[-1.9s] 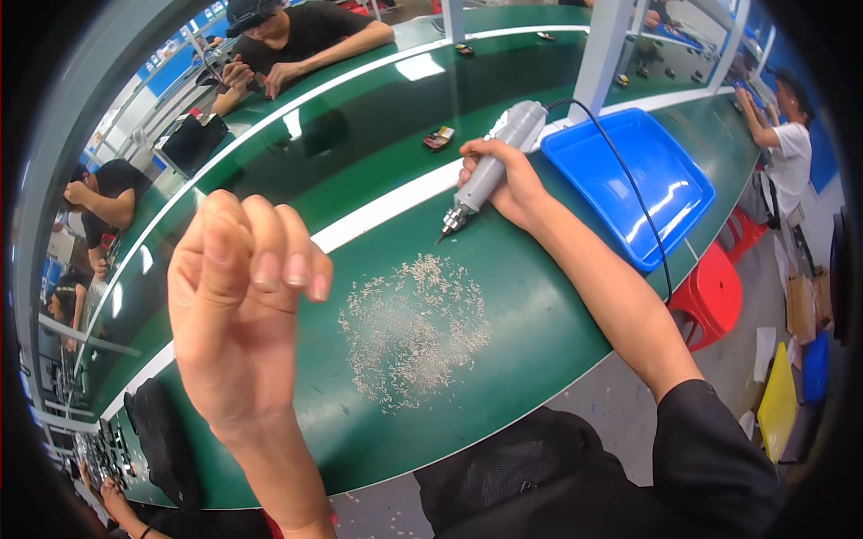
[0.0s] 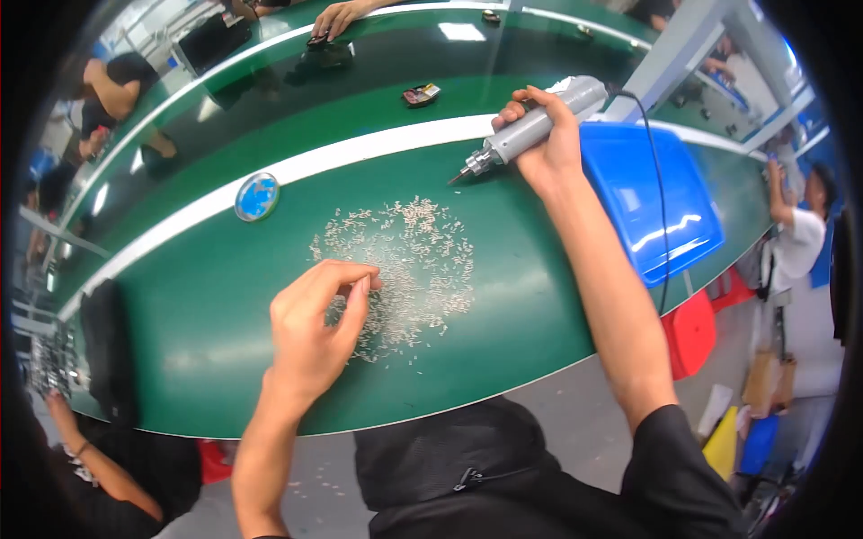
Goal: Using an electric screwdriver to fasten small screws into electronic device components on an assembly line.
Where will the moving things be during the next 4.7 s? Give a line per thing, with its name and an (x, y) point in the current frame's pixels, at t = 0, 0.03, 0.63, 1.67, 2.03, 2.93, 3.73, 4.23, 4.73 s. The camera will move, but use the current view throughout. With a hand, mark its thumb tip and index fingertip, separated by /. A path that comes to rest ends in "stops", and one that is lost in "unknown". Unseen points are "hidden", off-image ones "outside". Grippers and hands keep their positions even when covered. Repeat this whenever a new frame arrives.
grey electric screwdriver: (533, 128) (535, 127) (562, 344) (574, 373) (586, 332) (595, 327) (476, 437) (411, 465) (418, 460)
small black device with red circuit board: (421, 96) (421, 96) hidden hidden hidden hidden (345, 413) (351, 410) (347, 424)
tiny silver screw: hidden hidden (411, 409) (457, 408) (464, 375) (489, 379) (388, 498) hidden hidden
left hand: (362, 278)/(370, 271) (367, 284)/(375, 273) (401, 410)/(426, 411) (447, 409)/(448, 413) (394, 358)/(384, 334) (376, 110)/(371, 94) (350, 432)/(342, 399) (358, 436)/(346, 412) (345, 445)/(338, 418)
right hand: (539, 89)/(525, 96) (542, 87)/(529, 95) (651, 276)/(635, 287) (647, 324)/(628, 333) (651, 282)/(638, 291) (626, 298)/(614, 308) (498, 418)/(489, 420) (398, 459)/(397, 452) (430, 456)/(420, 459)

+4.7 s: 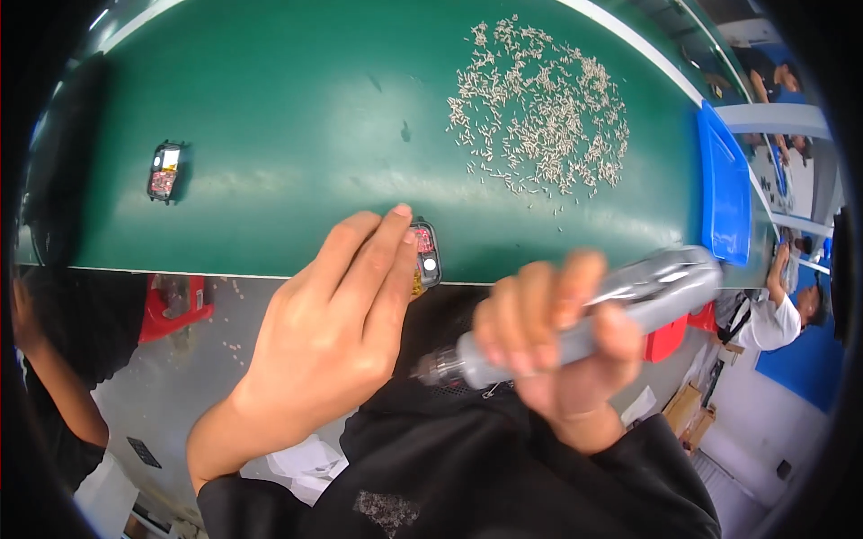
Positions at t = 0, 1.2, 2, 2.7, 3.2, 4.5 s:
grey electric screwdriver: (580, 323) (640, 173) (691, 225) (599, 298) (707, 294) (550, 163)
small black device with red circuit board: (422, 256) (440, 247) (333, 268) (79, 168) (79, 168) hidden
small black device with red circuit board: (167, 171) (167, 171) (167, 171) (209, 149) (336, 249) (384, 270)
left hand: (383, 295)/(396, 247) (404, 319)/(412, 245) (326, 290)/(332, 247) (199, 175)/(225, 101) (326, 286)/(337, 222) (408, 299)/(377, 255)
right hand: (622, 314)/(573, 323) (727, 128)/(656, 168) (735, 210)/(696, 195) (639, 276)/(556, 256) (728, 331)/(658, 214) (644, 88)/(507, 50)

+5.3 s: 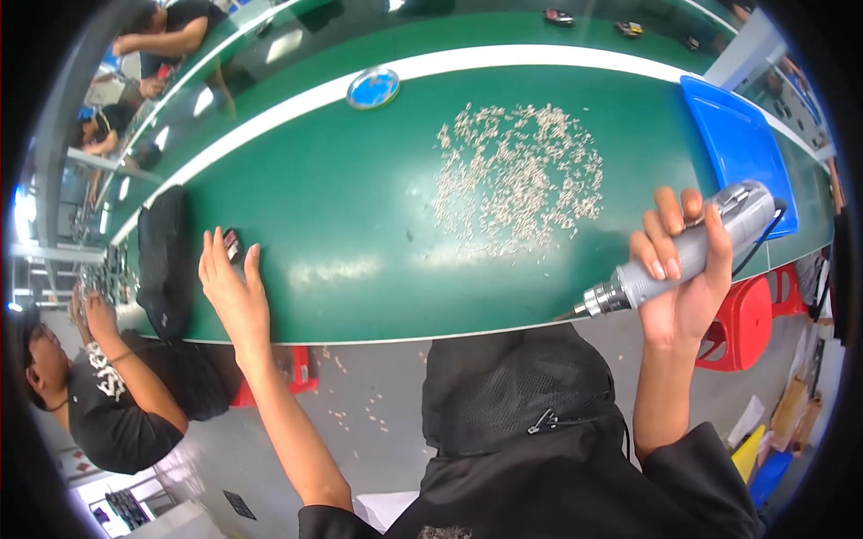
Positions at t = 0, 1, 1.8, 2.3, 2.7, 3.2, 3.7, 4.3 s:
grey electric screwdriver: (681, 256) (666, 303) (703, 274) (694, 281) (685, 284) (680, 279) stops
small black device with red circuit board: (232, 245) (216, 230) stops
left hand: (253, 248)/(226, 227) (421, 145)/(421, 139) (503, 297)/(511, 292) (511, 299)/(523, 281) (521, 308)/(524, 306) (522, 301)/(538, 287) (493, 284)/(500, 273) (511, 297)/(509, 289)
right hand: (727, 217)/(692, 208) (721, 283)/(652, 277) (767, 269)/(721, 193) (759, 275)/(714, 208) (743, 270)/(707, 215) (733, 264)/(705, 217) stops

